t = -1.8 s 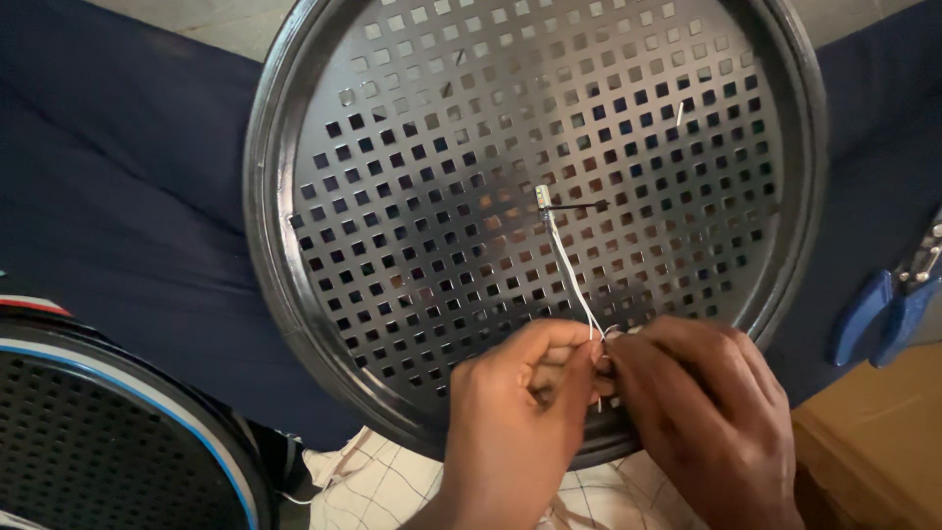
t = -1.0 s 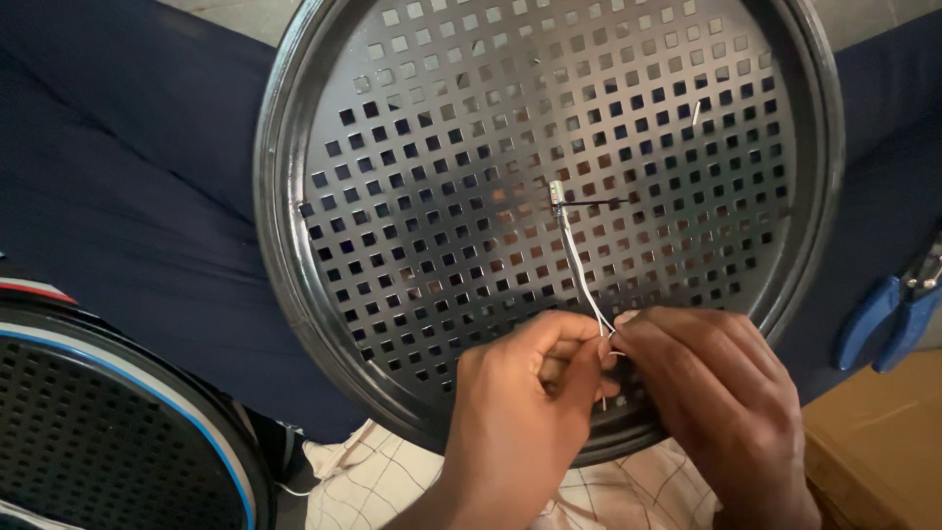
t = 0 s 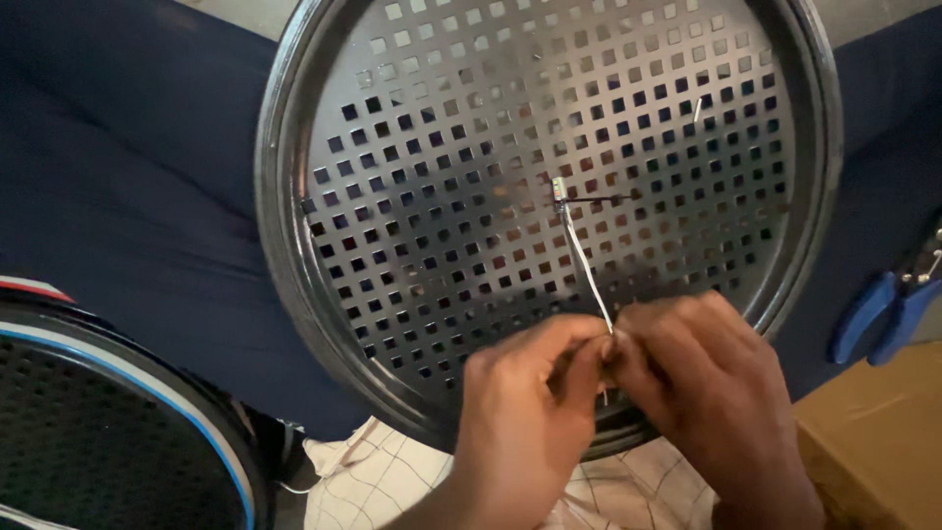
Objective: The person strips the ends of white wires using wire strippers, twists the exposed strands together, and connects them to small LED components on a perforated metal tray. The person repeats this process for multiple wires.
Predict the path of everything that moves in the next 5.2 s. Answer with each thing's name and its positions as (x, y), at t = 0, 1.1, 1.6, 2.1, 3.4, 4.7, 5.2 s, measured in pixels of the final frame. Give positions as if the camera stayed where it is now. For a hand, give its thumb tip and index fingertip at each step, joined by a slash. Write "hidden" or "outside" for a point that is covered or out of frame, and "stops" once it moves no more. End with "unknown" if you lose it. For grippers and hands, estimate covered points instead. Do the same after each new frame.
white wire lead with small LED: (595, 290) (599, 277) (598, 278) (595, 276) (606, 271) (601, 275) (602, 282)
left hand: (599, 343)/(601, 334) (609, 335)/(608, 318) (612, 326)/(606, 311) (609, 327)/(605, 315) (613, 332)/(606, 312) (611, 335)/(607, 318) (612, 334)/(604, 322)
right hand: (618, 349)/(630, 325) (642, 318)/(628, 339) (650, 354)/(645, 340) (629, 401)/(631, 375) (646, 305)/(654, 330) (654, 361)/(654, 318) (659, 340)/(666, 313)

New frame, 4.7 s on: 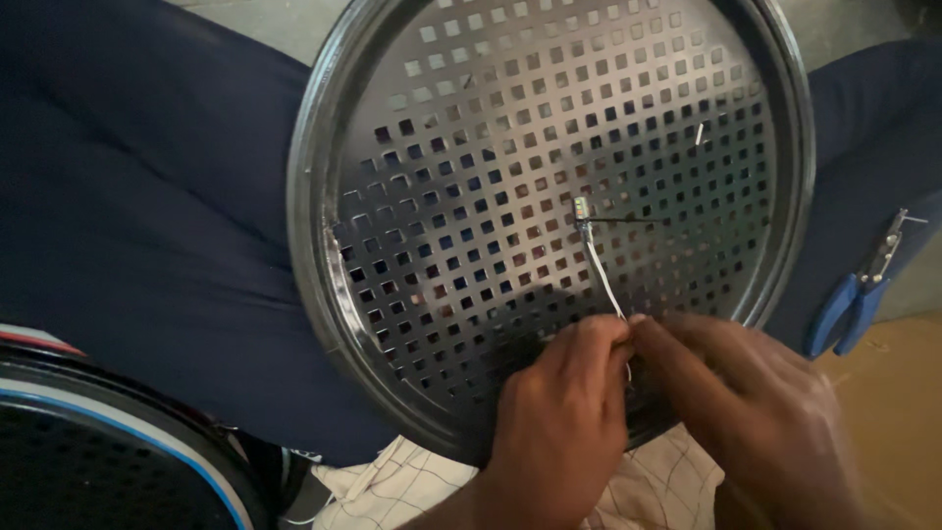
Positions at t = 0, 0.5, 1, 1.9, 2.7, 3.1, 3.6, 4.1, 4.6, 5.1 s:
white wire lead with small LED: (611, 296) (614, 303) (609, 310) (616, 313) (614, 315) (601, 307) (598, 312) (601, 309) (594, 311) (595, 302)
left hand: (624, 354)/(619, 338) (625, 353)/(617, 342) (624, 358)/(617, 342) (629, 363)/(623, 343) (624, 366)/(617, 339) (598, 356)/(606, 322) (603, 356)/(599, 326) (619, 352)/(598, 320) (608, 350)/(628, 341) (614, 351)/(614, 333)
right hand: (662, 377)/(662, 336) (665, 357)/(670, 331) (645, 349)/(653, 352) (650, 382)/(652, 346) (651, 355)/(648, 351) (663, 363)/(649, 344) (641, 381)/(641, 353) (644, 392)/(655, 360) (641, 413)/(643, 386) (623, 419)/(643, 380)

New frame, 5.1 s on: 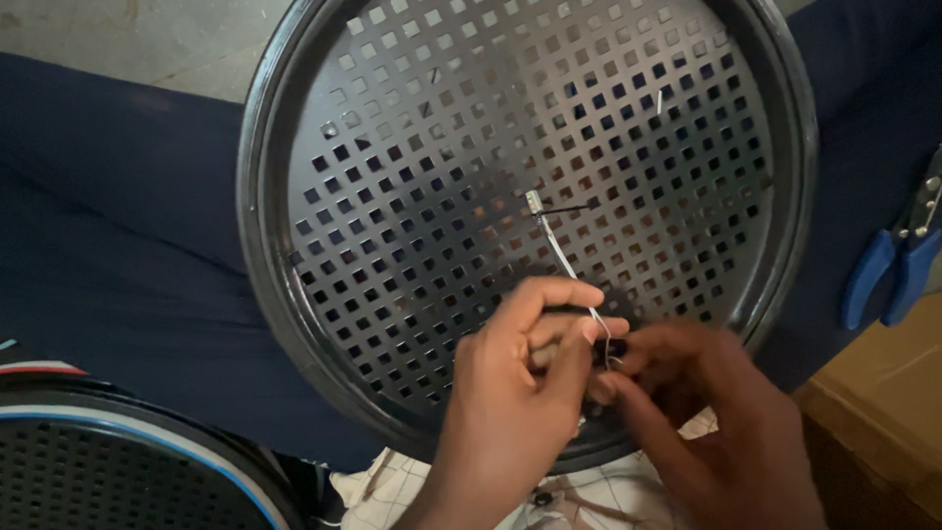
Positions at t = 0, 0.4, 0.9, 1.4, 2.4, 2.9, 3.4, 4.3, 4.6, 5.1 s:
white wire lead with small LED: (574, 277) (579, 290) (573, 276) (577, 302) (576, 278) (576, 286) (572, 288) stops
left hand: (589, 326)/(592, 307) (595, 347)/(591, 300) (587, 352)/(601, 316) (594, 327)/(597, 316) (601, 326)/(613, 316) (595, 361)/(604, 311) (590, 347)/(592, 306) (595, 343)/(596, 307) (593, 348)/(596, 314) (596, 346)/(586, 317)
right hand: (625, 392)/(641, 349) (626, 351)/(640, 334) (627, 344)/(635, 322) (643, 375)/(655, 359) (621, 371)/(618, 336) (630, 340)/(626, 330) (635, 337)/(617, 331) (629, 316)/(633, 334) (632, 314)/(629, 343) (633, 356)/(646, 328)

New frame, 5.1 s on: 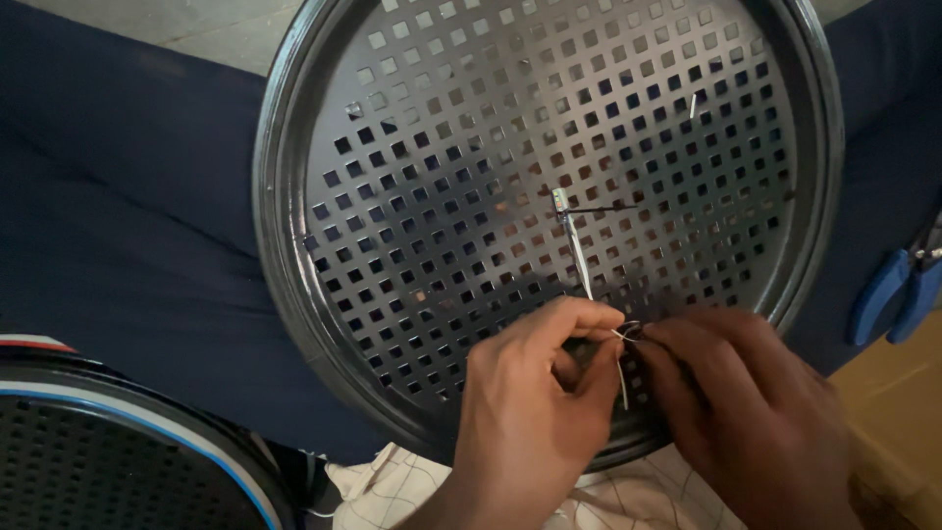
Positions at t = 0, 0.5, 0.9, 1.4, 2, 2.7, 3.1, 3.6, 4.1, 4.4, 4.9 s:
white wire lead with small LED: (587, 289) (590, 289) (593, 288) (604, 289) (601, 285) (602, 286) (608, 283) (605, 281) (612, 283) stops
left hand: (617, 350)/(609, 320) (618, 351)/(614, 320) (613, 350)/(615, 316) (608, 337)/(620, 309) (615, 342)/(615, 296) (619, 337)/(618, 299) (618, 340)/(625, 296) (623, 347)/(624, 289) stops
right hand: (651, 362)/(667, 334) (654, 369)/(653, 329) (661, 388)/(643, 335) (652, 333)/(642, 347) (673, 392)/(650, 333) (668, 343)/(669, 364) (646, 378)/(656, 338) (680, 361)/(679, 321) (649, 363)/(659, 338) (679, 339)/(686, 356) (654, 345)/(665, 337)

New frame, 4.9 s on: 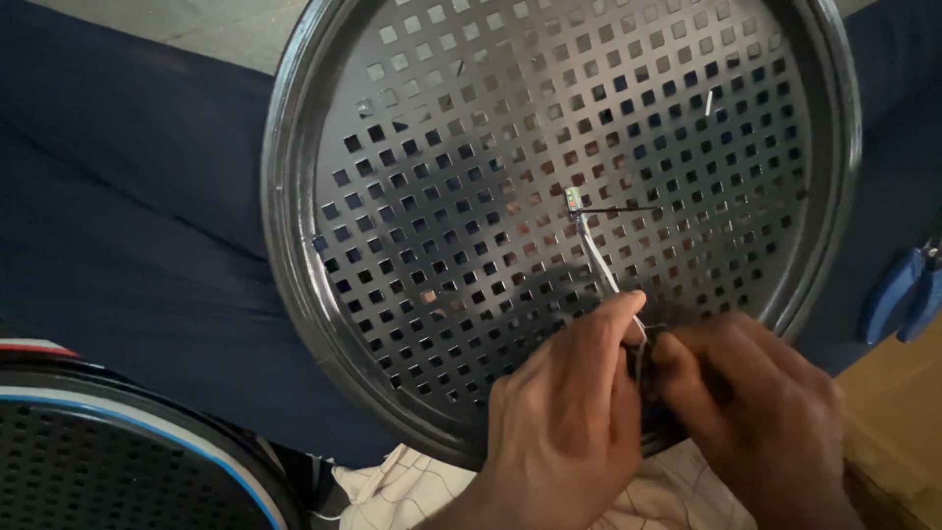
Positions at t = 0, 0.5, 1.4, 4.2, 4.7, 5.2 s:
white wire lead with small LED: (615, 289) (616, 289) (617, 293) (675, 354) stops
right hand: (656, 351)/(667, 342) (654, 351)/(668, 338) (654, 372)/(670, 349) unknown

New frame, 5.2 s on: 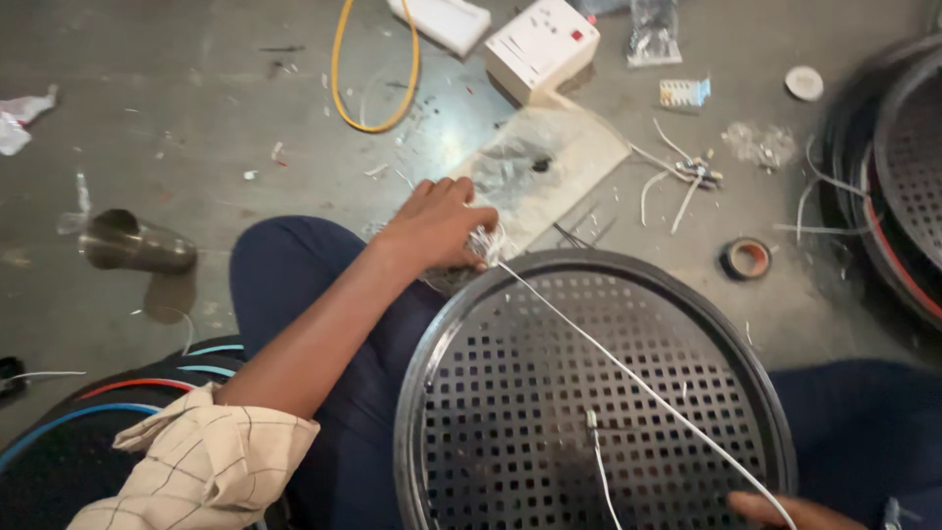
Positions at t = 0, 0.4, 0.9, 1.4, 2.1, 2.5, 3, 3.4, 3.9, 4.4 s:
white wire lead with small LED: (603, 478) (603, 478) (603, 478) (603, 478) (628, 487) (627, 504) (604, 499) (597, 492) (600, 489) (606, 489)
tangled bundle of white wire: (464, 253) (444, 209) (304, 246) outside outside outside outside outside outside outside
left hand: (477, 268)/(485, 230) (434, 189)/(422, 142) (401, 294)/(392, 253) outside (649, 526)/(650, 515) (645, 505)/(645, 503) (620, 499)/(611, 487) (612, 489)/(611, 477) (616, 486)/(618, 479) (617, 482)/(623, 481)
right hand: (746, 479)/(723, 459) (765, 499)/(746, 483) outside outside outside outside outside outside outside outside

